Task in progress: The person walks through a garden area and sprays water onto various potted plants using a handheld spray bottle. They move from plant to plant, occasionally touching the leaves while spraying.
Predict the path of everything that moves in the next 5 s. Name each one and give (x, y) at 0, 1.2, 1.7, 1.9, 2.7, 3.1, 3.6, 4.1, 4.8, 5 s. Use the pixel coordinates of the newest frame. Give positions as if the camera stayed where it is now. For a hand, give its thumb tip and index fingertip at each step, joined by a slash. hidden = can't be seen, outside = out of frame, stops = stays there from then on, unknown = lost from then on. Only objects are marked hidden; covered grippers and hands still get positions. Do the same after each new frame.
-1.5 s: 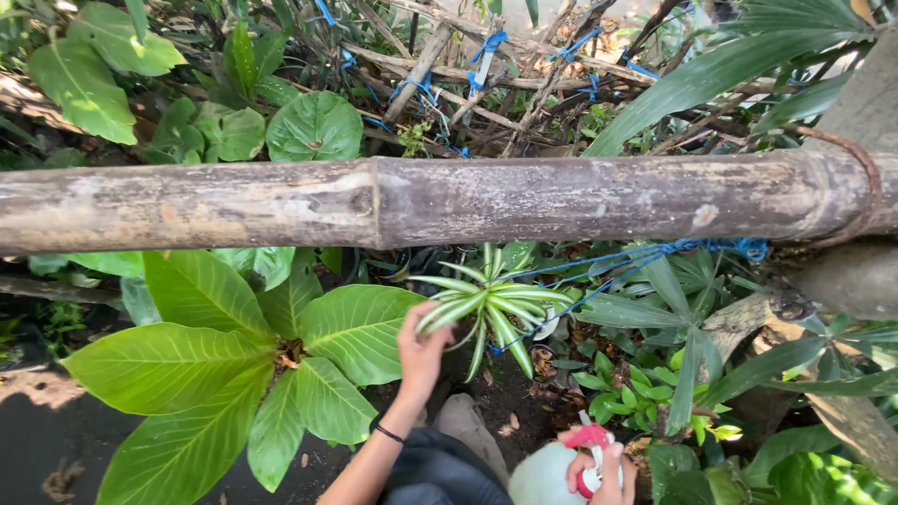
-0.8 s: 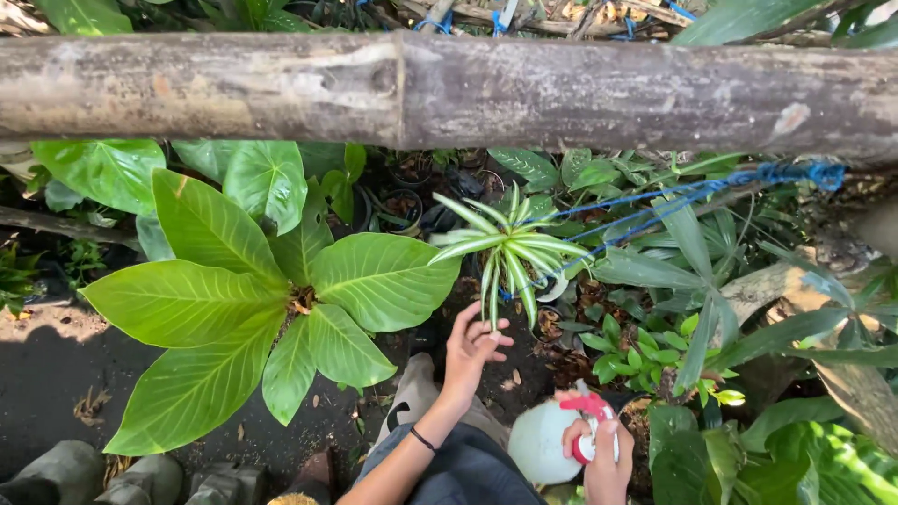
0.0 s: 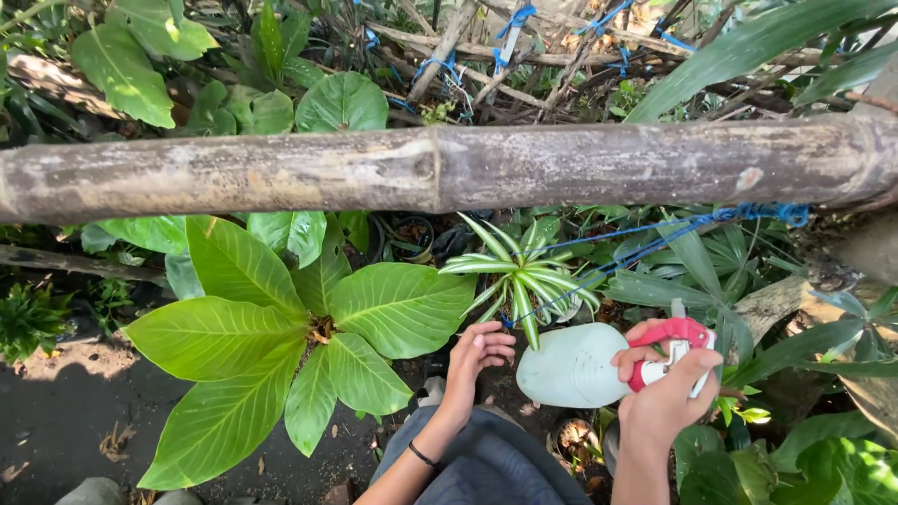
white spray bottle with red trigger: (600, 365) (629, 487) outside (636, 491) outside outside outside (602, 489) (469, 460) (411, 469)
left hand: (480, 336)/(499, 326) (576, 411)/(577, 391) (652, 350)/(633, 307) (614, 327)/(606, 299) (707, 364)/(709, 358) (704, 394)/(701, 385) (669, 442)/(671, 414) (514, 410)/(515, 390) (287, 495)/(289, 479) outside
right hand: (723, 357)/(655, 332) (662, 458)/(629, 450) (685, 489)/(652, 480) (660, 473)/(638, 460) outside/(700, 487) outside outside (610, 469)/(596, 461) (448, 431)/(450, 443) (399, 447)/(400, 455)

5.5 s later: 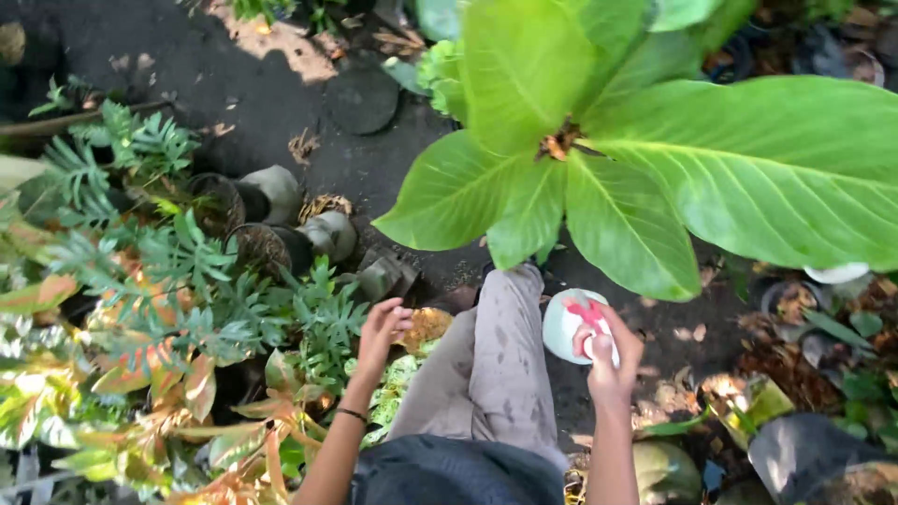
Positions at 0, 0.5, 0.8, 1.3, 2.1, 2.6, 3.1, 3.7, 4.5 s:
white spray bottle with red trigger: (577, 325) (502, 257) (393, 199) (211, 118) (152, 28) outside outside outside outside
left hand: (396, 313)/(398, 303) (383, 267)/(388, 265) (336, 227)/(341, 221) (249, 194)/(260, 191) (80, 142)/(101, 140) (9, 52)/(23, 50) outside outside outside
right hand: (605, 330)/(584, 314) (526, 288)/(523, 261) (412, 187)/(411, 189) (201, 63)/(229, 90) outside outside outside outside outside

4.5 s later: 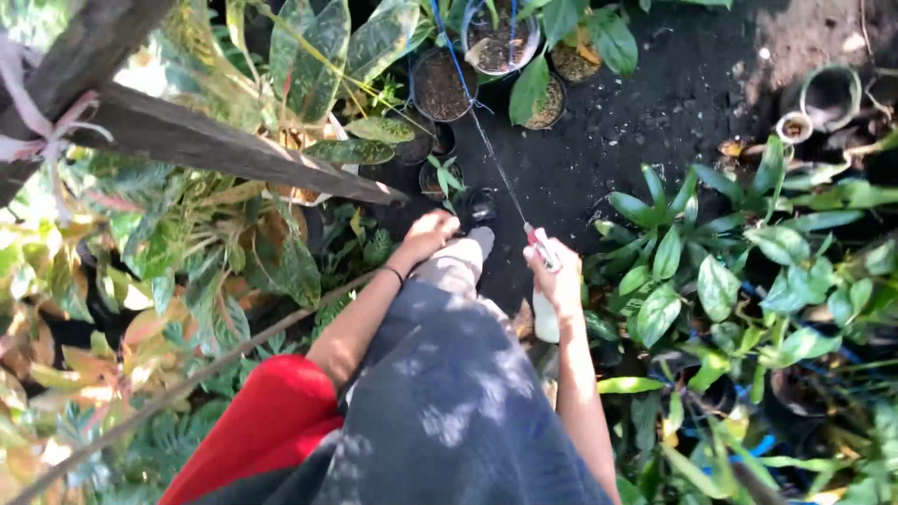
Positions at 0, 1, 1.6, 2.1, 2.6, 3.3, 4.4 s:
white spray bottle with red trigger: (546, 290) (674, 168) outside outside outside hidden outside
left hand: (454, 223)/(453, 229) (466, 128)/(467, 124) outside unknown
right hand: (527, 252)/(530, 257) (655, 118)/(644, 107) outside unknown

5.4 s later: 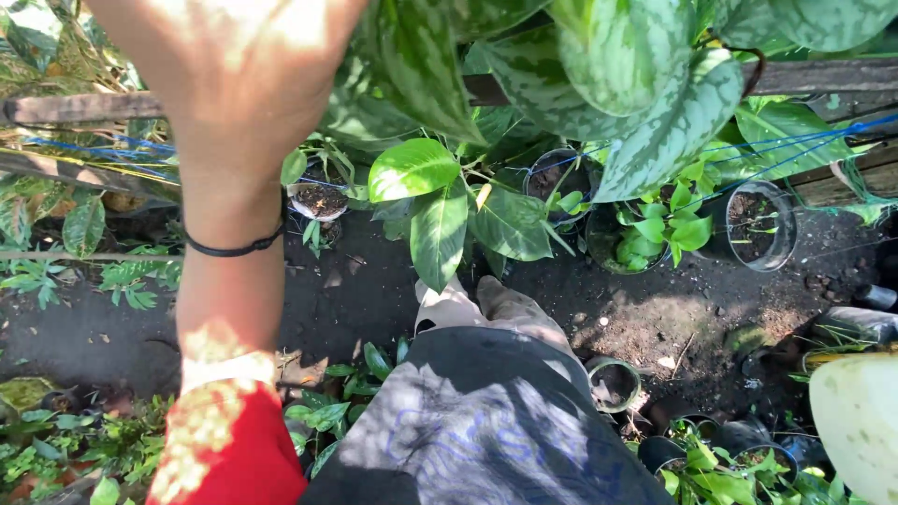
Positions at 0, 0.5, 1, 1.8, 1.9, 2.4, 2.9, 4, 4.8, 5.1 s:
white spray bottle with red trigger: hidden hidden (745, 365) (471, 338) (450, 342) (377, 353) (354, 377) (382, 395) (336, 381) (336, 374)
hanging plant with silver-mottled leaves: (575, 63) (554, 45) (531, 25) (515, 97) (515, 97) (515, 97) (515, 97) (515, 97) outside outside

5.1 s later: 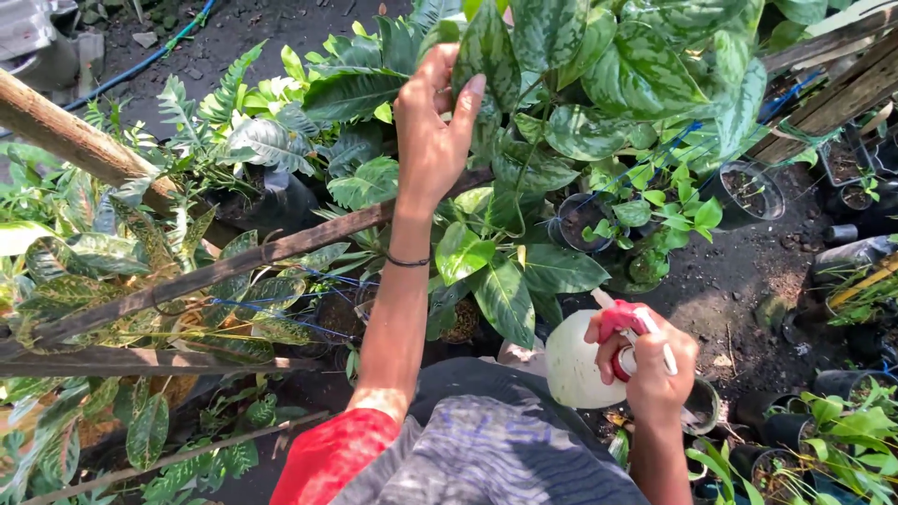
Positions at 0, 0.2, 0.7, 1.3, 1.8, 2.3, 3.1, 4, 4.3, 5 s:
white spray bottle with red trigger: (596, 356) (593, 353) (597, 369) (678, 362) (771, 373) (870, 313) (869, 259) (840, 275) (858, 276) (874, 289)
hanging plant with silver-mottled leaves: (603, 63) (605, 66) (599, 84) (583, 77) (625, 63) (598, 66) (594, 70) (604, 57) stops
left hand: (483, 79)/(472, 50) (481, 79)/(474, 57) (485, 82)/(479, 62) (485, 77)/(476, 51) (608, 176)/(606, 126) (683, 112)/(658, 95) (670, 143)/(650, 135) (670, 148)/(650, 135) (667, 150)/(647, 134) (666, 151)/(628, 155)
right hand: (662, 332)/(607, 316) (652, 340)/(600, 322) (664, 338)/(609, 326) (791, 343)/(725, 311) outside/(811, 344) outside/(849, 238) outside/(832, 190) outside/(844, 183) outside/(893, 172) outside

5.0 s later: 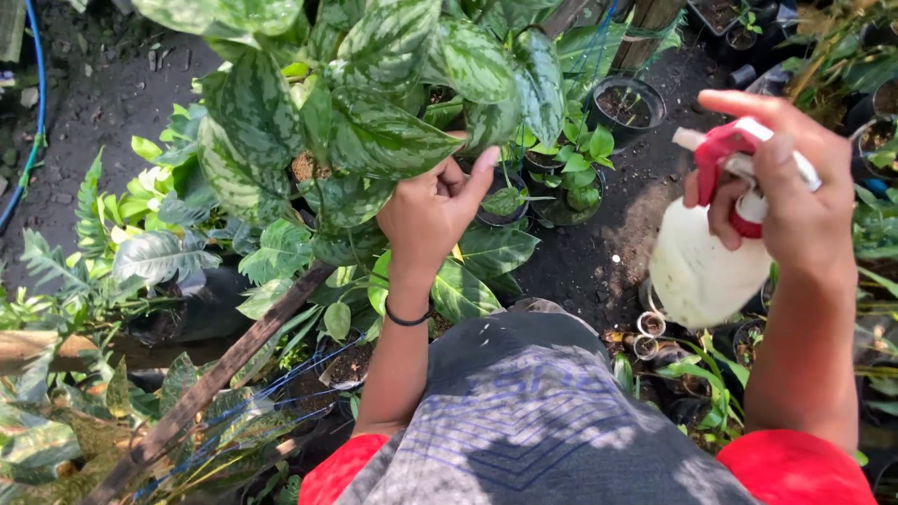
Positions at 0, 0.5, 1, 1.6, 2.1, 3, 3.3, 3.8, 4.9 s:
white spray bottle with red trigger: (713, 245) (702, 229) (722, 226) (731, 248) (669, 276) (409, 356) (390, 394) (374, 399) (374, 397)
hanging plant with silver-mottled leaves: (372, 105) (371, 92) (312, 81) (360, 87) (325, 121) (347, 169) stops
left hand: (488, 160)/(458, 177) (411, 169)/(278, 111) (338, 153)/(198, 119) (442, 203)/(326, 123) (449, 255)/(364, 177) (457, 358)/(369, 302) (410, 406)/(372, 331) (333, 417)/(278, 345) (314, 407)/(315, 355)
right hand: (786, 142)/(721, 106) (827, 147)/(731, 77) (828, 88)/(768, 43) (801, 176)/(765, 140) (770, 224)/(688, 151) (422, 420)/(398, 316) (452, 408)/(421, 322) (430, 403)/(403, 331) (427, 403)/(409, 335)

